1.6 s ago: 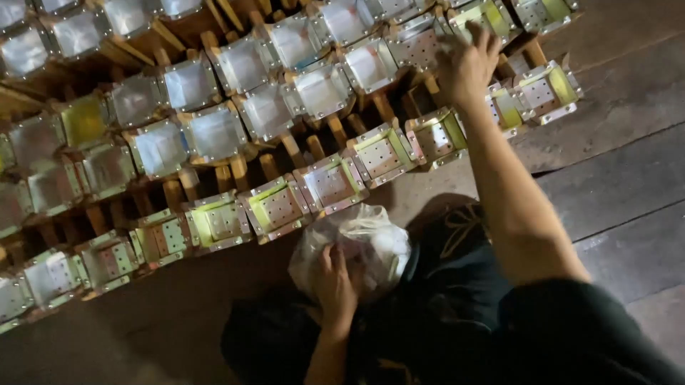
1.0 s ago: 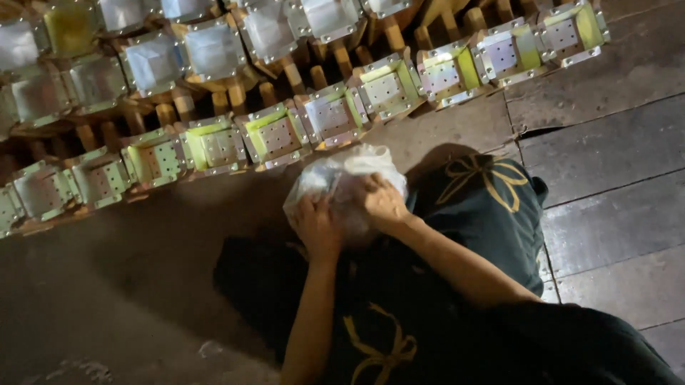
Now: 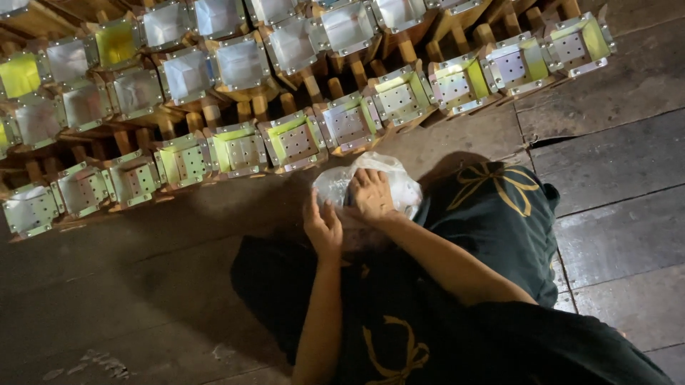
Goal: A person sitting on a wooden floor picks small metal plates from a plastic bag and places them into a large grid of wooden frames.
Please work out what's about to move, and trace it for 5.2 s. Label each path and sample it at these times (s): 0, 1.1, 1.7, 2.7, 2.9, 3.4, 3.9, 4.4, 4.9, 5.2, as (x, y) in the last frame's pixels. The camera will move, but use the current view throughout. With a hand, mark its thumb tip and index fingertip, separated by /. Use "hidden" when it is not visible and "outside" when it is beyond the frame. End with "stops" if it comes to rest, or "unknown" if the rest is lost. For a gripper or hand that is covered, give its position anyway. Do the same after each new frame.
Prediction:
small perforated metal plate: hidden (376, 202) (382, 227) (376, 233) (370, 233) (366, 232) (363, 239) (354, 232) (377, 226) (376, 230)
left hand: (328, 202)/(315, 188) (364, 216)/(361, 207) (368, 231)/(370, 225) (388, 243)/(366, 209) (391, 248)/(363, 209) (390, 259)/(354, 207) (384, 251)/(364, 219) (372, 239)/(345, 206) (365, 232)/(362, 220) (364, 234)/(369, 224)
right hand: (342, 212)/(353, 185) (367, 242)/(369, 237) (380, 232)/(376, 223) (382, 221)/(369, 206) (385, 235)/(374, 213) (378, 253)/(370, 231) (371, 255)/(365, 229) (390, 219)/(382, 206) (372, 232)/(367, 218) (376, 232)/(371, 228)

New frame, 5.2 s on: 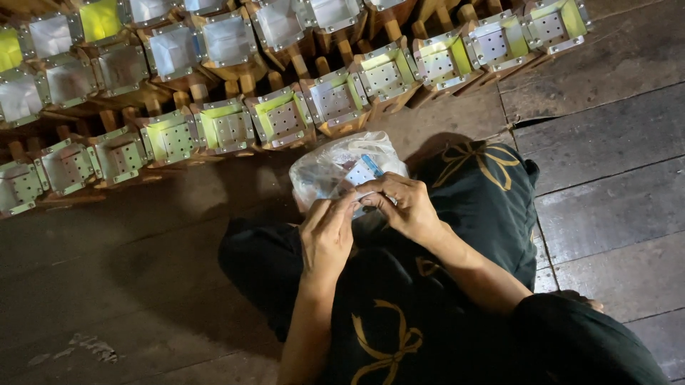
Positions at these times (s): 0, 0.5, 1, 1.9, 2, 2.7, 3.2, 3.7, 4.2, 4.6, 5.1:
small perforated metal plate: (363, 196) (364, 196) (352, 189) (360, 191) (360, 189) outside outside outside outside stops
left hand: (351, 201)/(356, 190) (350, 200)/(353, 194) (353, 198)/(327, 174) (350, 193)/(351, 188) (350, 192)/(352, 186) (370, 198)/(360, 179) (373, 201)/(369, 194) (373, 201)/(372, 195) (373, 205)/(369, 201) (354, 191)/(343, 165) (355, 187)/(343, 166)
right hand: (363, 198)/(359, 194) (359, 199)/(358, 195) (366, 195)/(362, 185) (359, 194)/(360, 193) (359, 192)/(365, 194) outside outside (378, 3)/(407, 6) (408, 53)/(410, 56) (377, 165)/(372, 161) (359, 184)/(356, 180)

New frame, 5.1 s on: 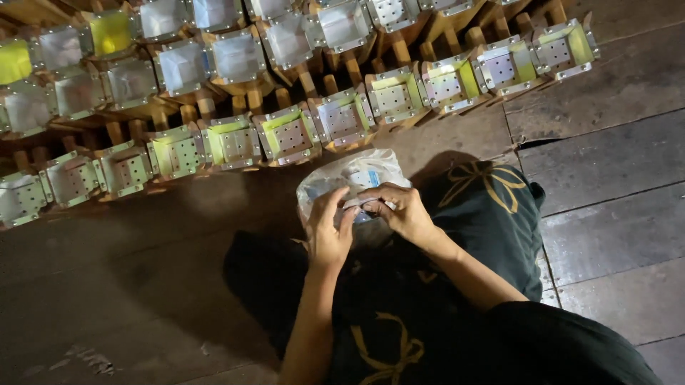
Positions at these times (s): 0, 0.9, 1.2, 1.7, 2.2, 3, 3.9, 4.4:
small perforated metal plate: (361, 201) (366, 209) (354, 202) (362, 207) (364, 204) outside outside outside
left hand: (360, 206)/(349, 185) (352, 208)/(353, 203) (350, 215)/(339, 209) (354, 209)/(355, 200) (352, 205)/(355, 199) (377, 223)/(373, 203) (375, 223)/(378, 207) (367, 190)/(373, 194)
right hand: (364, 204)/(361, 200) (363, 208)/(362, 204) (367, 205)/(371, 187) (365, 209)/(360, 202) (362, 205)/(363, 204) outside outside (401, 104)/(399, 103)

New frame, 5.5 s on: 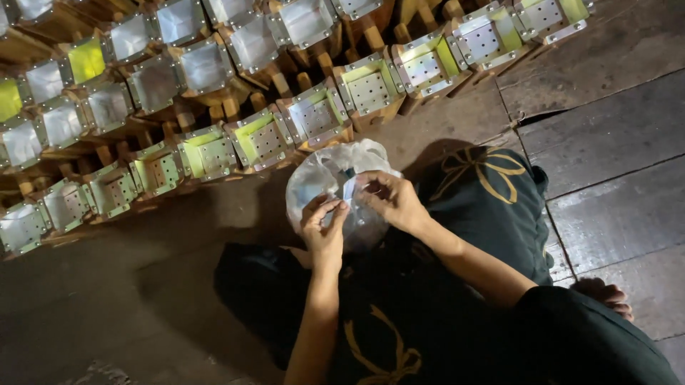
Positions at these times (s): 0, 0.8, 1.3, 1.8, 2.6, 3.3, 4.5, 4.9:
small perforated metal plate with blue back: (349, 190) (344, 198) (342, 201) (348, 210) (352, 213) (350, 206) (352, 172) outside
left hand: (344, 200)/(341, 202) (342, 216)/(337, 215) (344, 218)/(339, 224) (342, 215)/(335, 203) (340, 215)/(343, 210) (345, 209)/(337, 204) (345, 216)/(347, 207) (357, 220)/(357, 199)
right hand: (359, 196)/(356, 179) (363, 208)/(358, 185) (356, 202)/(349, 181) (352, 212)/(344, 200) (352, 213)/(351, 210) (353, 214)/(345, 196) (363, 177)/(359, 171) outside

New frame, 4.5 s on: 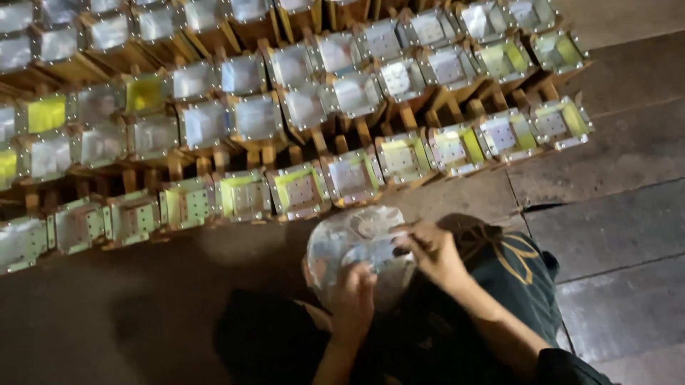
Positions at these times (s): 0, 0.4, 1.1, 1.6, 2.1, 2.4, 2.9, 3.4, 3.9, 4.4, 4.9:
small perforated metal plate with blue back: (390, 236) (361, 50) (339, 55) (333, 53) (333, 53) (333, 53) hidden hidden hidden hidden hidden
left hand: (369, 277)/(369, 267) (372, 281)/(374, 260) (379, 265)/(376, 259) (378, 263)/(377, 257) (377, 269)/(373, 255) (370, 259)/(367, 249) (382, 292)/(377, 277) (390, 288)/(390, 291) (377, 285)/(379, 283) (378, 284)/(375, 288) (372, 281)/(370, 285)
right hand: (397, 242)/(393, 235) (380, 56)/(382, 41) (353, 43)/(350, 32) (364, 27)/(377, 53) (434, 79)/(427, 59) (416, 224)/(406, 211) (430, 268)/(362, 258) (424, 299)/(366, 260) (422, 296)/(366, 249) (395, 319)/(369, 254) (408, 310)/(367, 253)

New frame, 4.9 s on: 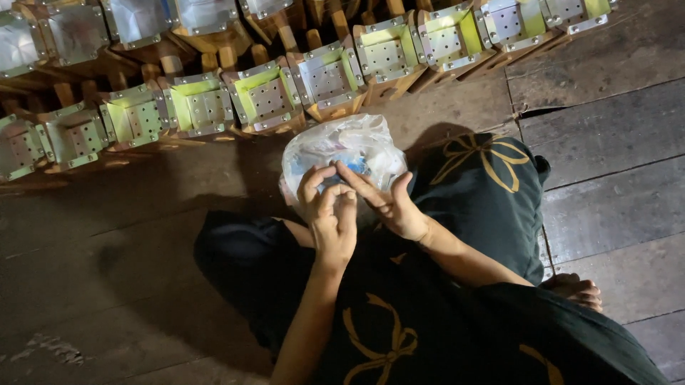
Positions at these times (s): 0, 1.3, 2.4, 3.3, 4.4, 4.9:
left hand: (350, 191)/(348, 195) (351, 193)/(353, 194) (352, 192)/(352, 188) (280, 188)/(282, 196) (356, 196)/(350, 196) (346, 215)/(340, 212)
right hand: (387, 216)/(343, 161) (384, 197)/(335, 166) (398, 175)/(337, 164) (393, 186)/(332, 171) (378, 219)/(338, 164) (348, 252)/(323, 191)

